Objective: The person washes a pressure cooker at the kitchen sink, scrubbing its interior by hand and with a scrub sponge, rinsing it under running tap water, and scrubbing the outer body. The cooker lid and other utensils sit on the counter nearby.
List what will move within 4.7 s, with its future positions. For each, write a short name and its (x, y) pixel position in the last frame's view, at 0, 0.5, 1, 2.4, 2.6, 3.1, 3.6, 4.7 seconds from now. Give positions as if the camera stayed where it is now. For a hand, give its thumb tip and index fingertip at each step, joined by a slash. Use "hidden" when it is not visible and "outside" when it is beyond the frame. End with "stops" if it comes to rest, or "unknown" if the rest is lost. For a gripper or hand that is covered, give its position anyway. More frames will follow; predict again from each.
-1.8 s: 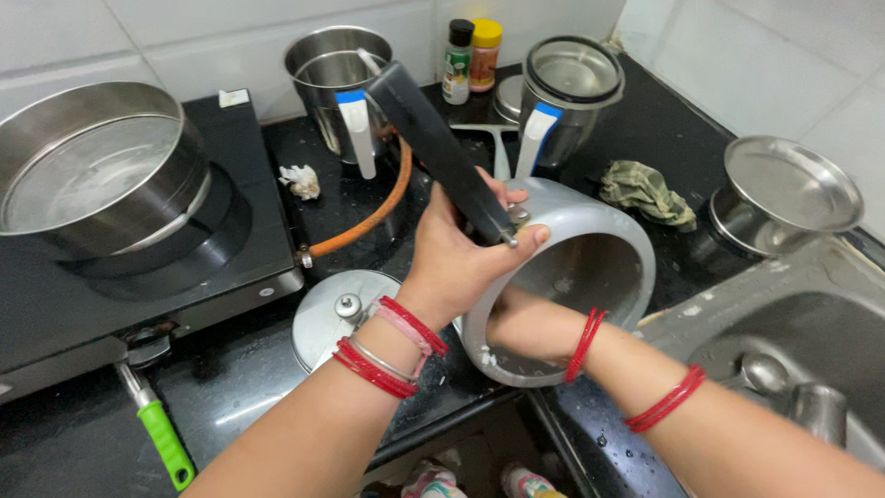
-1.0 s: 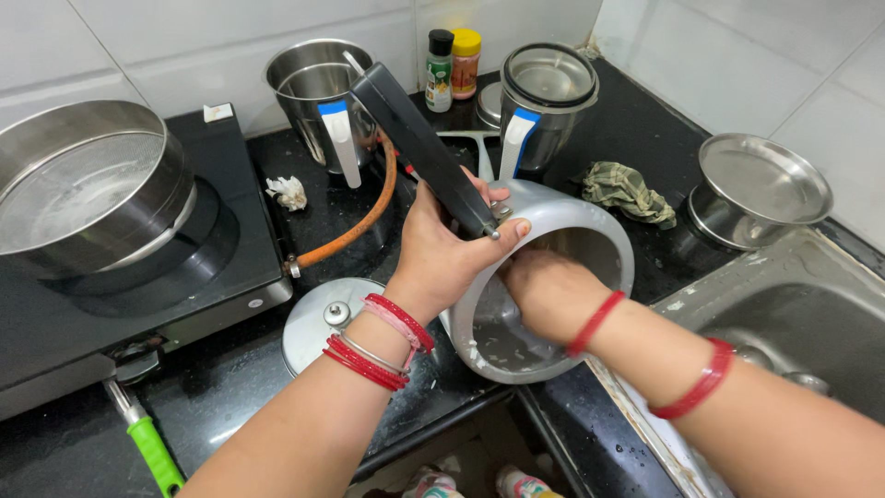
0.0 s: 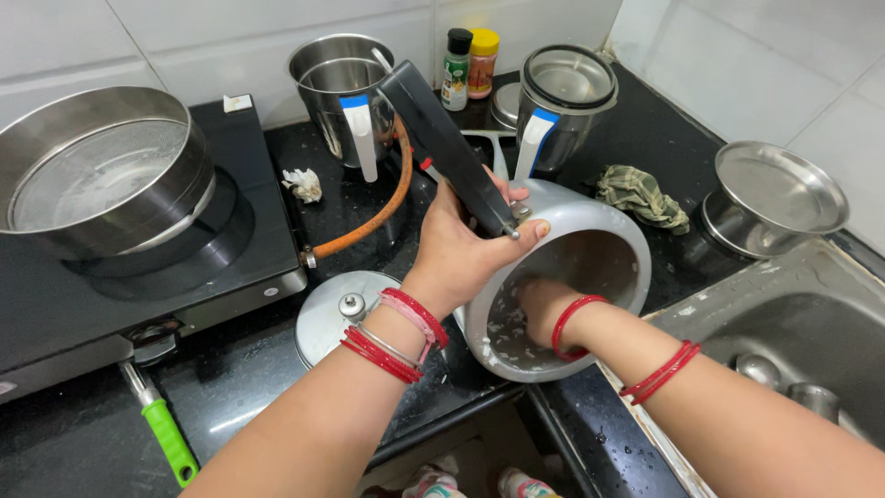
aluminium pressure cooker with black handle: (553, 279) (552, 275) (550, 271) (547, 248) (552, 255) (551, 248) (558, 265) (565, 275)
left hand: (540, 231)/(499, 192) (532, 220)/(493, 185) (534, 220)/(492, 182) (525, 173)/(482, 150) (536, 178)/(489, 152) (537, 174)/(485, 144) (558, 195)/(508, 157) (561, 223)/(524, 180)
right hand: (539, 312)/(529, 302) (527, 309)/(488, 298) (498, 284)/(487, 276) (527, 306)/(541, 313) (530, 294)/(546, 240) (517, 269)/(515, 287) (551, 264)/(556, 238) (532, 280)/(524, 282)

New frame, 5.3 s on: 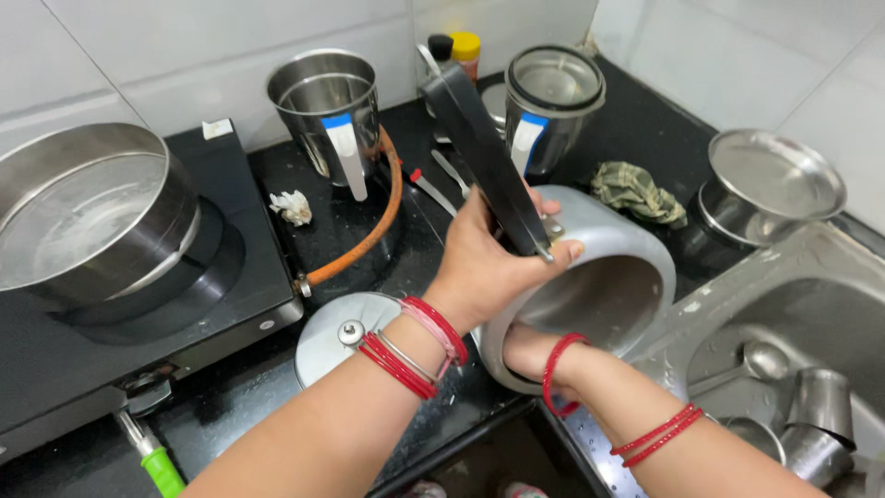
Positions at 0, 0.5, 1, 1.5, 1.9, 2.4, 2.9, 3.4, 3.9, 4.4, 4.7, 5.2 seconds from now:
aluminium pressure cooker with black handle: (574, 288) (572, 275) (575, 274) (570, 259) (562, 247) (572, 242) (588, 252) (628, 281) (631, 283) (626, 279) (613, 262) (623, 260)
clump of leftover rice: hidden hidden hidden hidden (630, 227) (754, 181) stops
left hand: (574, 251)/(528, 199) (577, 223)/(529, 178) (578, 216)/(529, 173) (537, 186)/(480, 171) (492, 191)/(451, 197) (502, 187)/(458, 190) (534, 191)/(479, 183) (596, 211)/(546, 185) (617, 223)/(563, 188) (604, 209)/(547, 188) (575, 189)/(518, 184) (598, 183)/(537, 175)
right hand: (471, 336)/(497, 320) (554, 330)/(535, 312) (510, 337)/(498, 327) (542, 240)/(527, 235) (672, 220)/(635, 217) (823, 127)/(818, 114) (778, 151)/(764, 151) (539, 305)/(520, 267) (574, 323)/(567, 320) (558, 214)/(545, 215) (719, 212)/(698, 190) (817, 156)/(840, 158)

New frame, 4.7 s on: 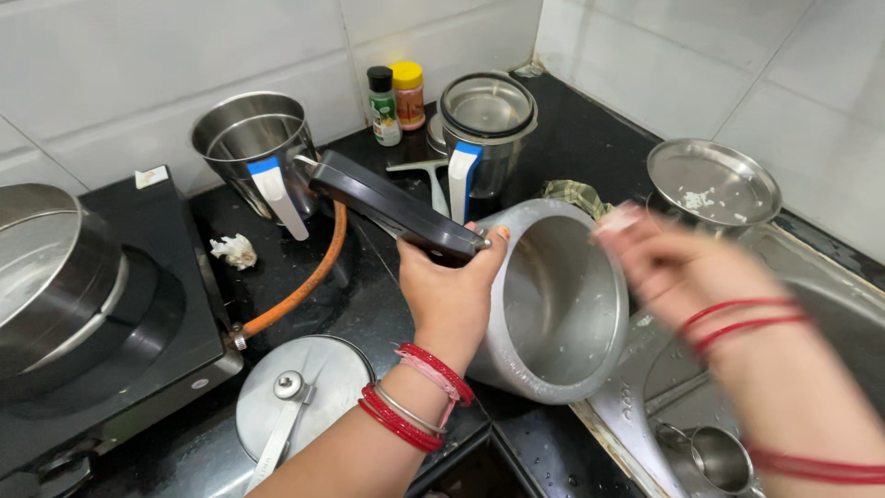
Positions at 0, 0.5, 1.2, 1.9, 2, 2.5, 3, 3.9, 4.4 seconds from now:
aluminium pressure cooker with black handle: (545, 300) (554, 298) outside outside outside outside outside outside outside
left hand: (502, 230)/(450, 225) (522, 223)/(466, 216) outside outside outside outside outside outside outside
right hand: (650, 242)/(632, 220) (745, 181)/(767, 180) outside outside outside outside outside outside outside

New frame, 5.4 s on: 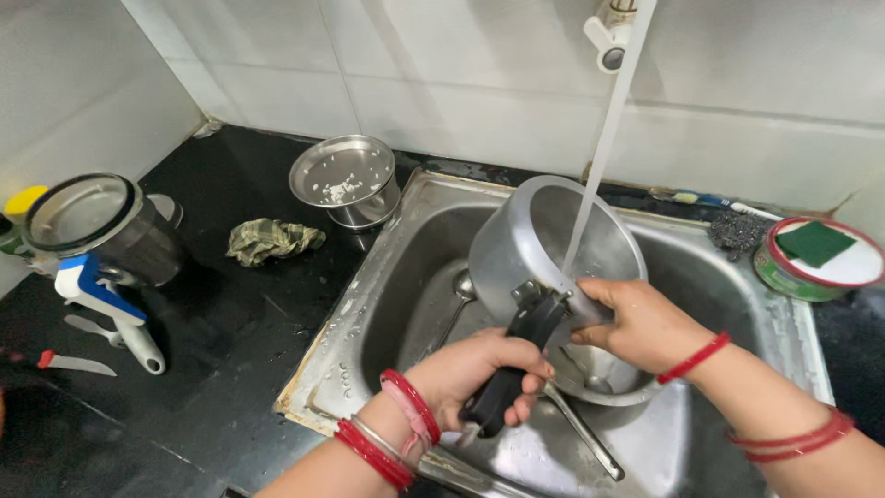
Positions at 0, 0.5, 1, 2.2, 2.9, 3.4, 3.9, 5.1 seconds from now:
aluminium pressure cooker with black handle: (556, 260) (549, 268) (567, 292) (568, 287) (565, 291) (538, 340) (535, 379) (589, 265)
left hand: (541, 359)/(539, 368) (533, 351)/(542, 362) (602, 383)/(584, 387) (563, 374)/(545, 378) (579, 374)/(559, 377) (536, 456)/(520, 469) outside/(441, 484) (586, 325)/(559, 332)
right hand: (578, 336)/(570, 296) (572, 351)/(571, 322) (585, 202)/(566, 201) (655, 366)/(640, 329) (650, 344)/(612, 318) (601, 350)/(587, 344) (544, 357)/(534, 359) (607, 225)/(595, 230)

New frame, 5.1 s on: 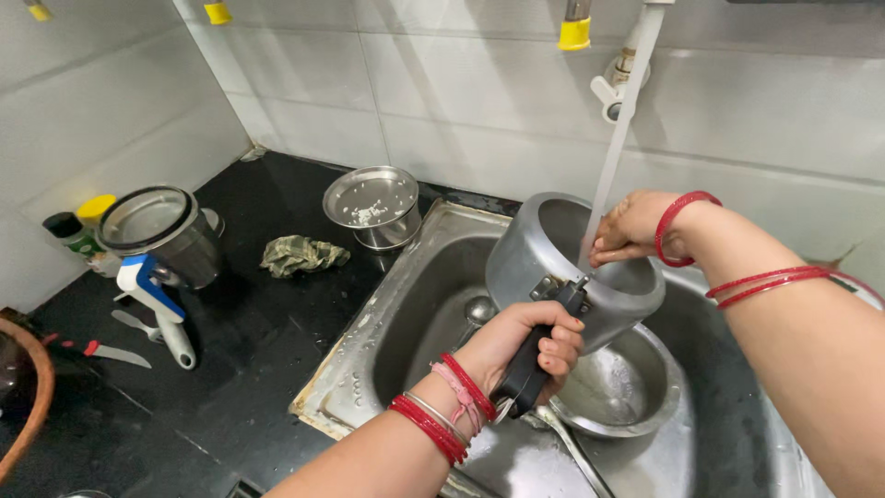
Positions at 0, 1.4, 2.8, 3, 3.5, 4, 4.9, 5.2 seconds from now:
aluminium pressure cooker with black handle: (574, 270) (576, 245) (569, 310) (542, 336) (422, 362) (276, 330) (235, 321) (228, 327)
left hand: (573, 321)/(550, 327) (577, 290)/(554, 299) (545, 406)/(521, 412) (505, 438)/(486, 453) outside (146, 486)/(155, 458) (111, 387)/(108, 375) (358, 323)/(347, 295)
right hand: (597, 246)/(588, 251) (621, 138)/(663, 105) (641, 325)/(638, 318) (614, 337)/(615, 327) (471, 332)/(484, 313) (304, 315)/(323, 297) (390, 313)/(411, 311) (582, 329)/(600, 338)

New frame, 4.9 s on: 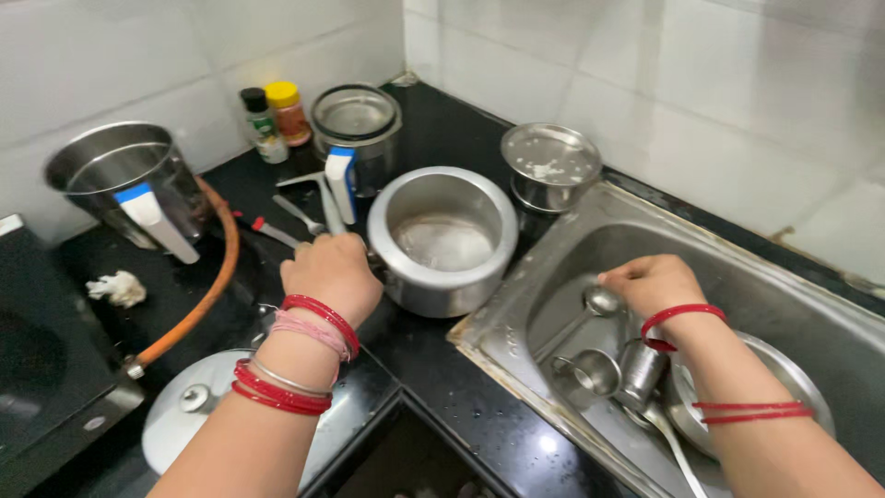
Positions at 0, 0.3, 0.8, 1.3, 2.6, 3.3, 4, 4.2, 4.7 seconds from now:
aluminium pressure cooker with black handle: (442, 241) (443, 245) (443, 245) (443, 245) (443, 245) (427, 245) (414, 273) stops
round dish soap tub: outside outside outside outside outside (546, 289) (494, 220) (497, 220) (501, 220)
green scrub pad: outside outside outside outside outside (576, 333) (522, 264) (520, 275) (518, 273)
left hand: (362, 270)/(355, 257) (649, 279)/(637, 248) (876, 423)/(872, 394) outside (689, 333)/(668, 324) (360, 252)/(360, 273) (323, 253)/(305, 260) (322, 247)/(299, 257) (321, 244)/(297, 260)
right hand: (601, 278)/(614, 282) (807, 353)/(816, 367) outside outside (868, 366)/outside (534, 306)/(572, 264) (492, 244)/(513, 198) (508, 252)/(512, 232) (498, 298)/(505, 273)

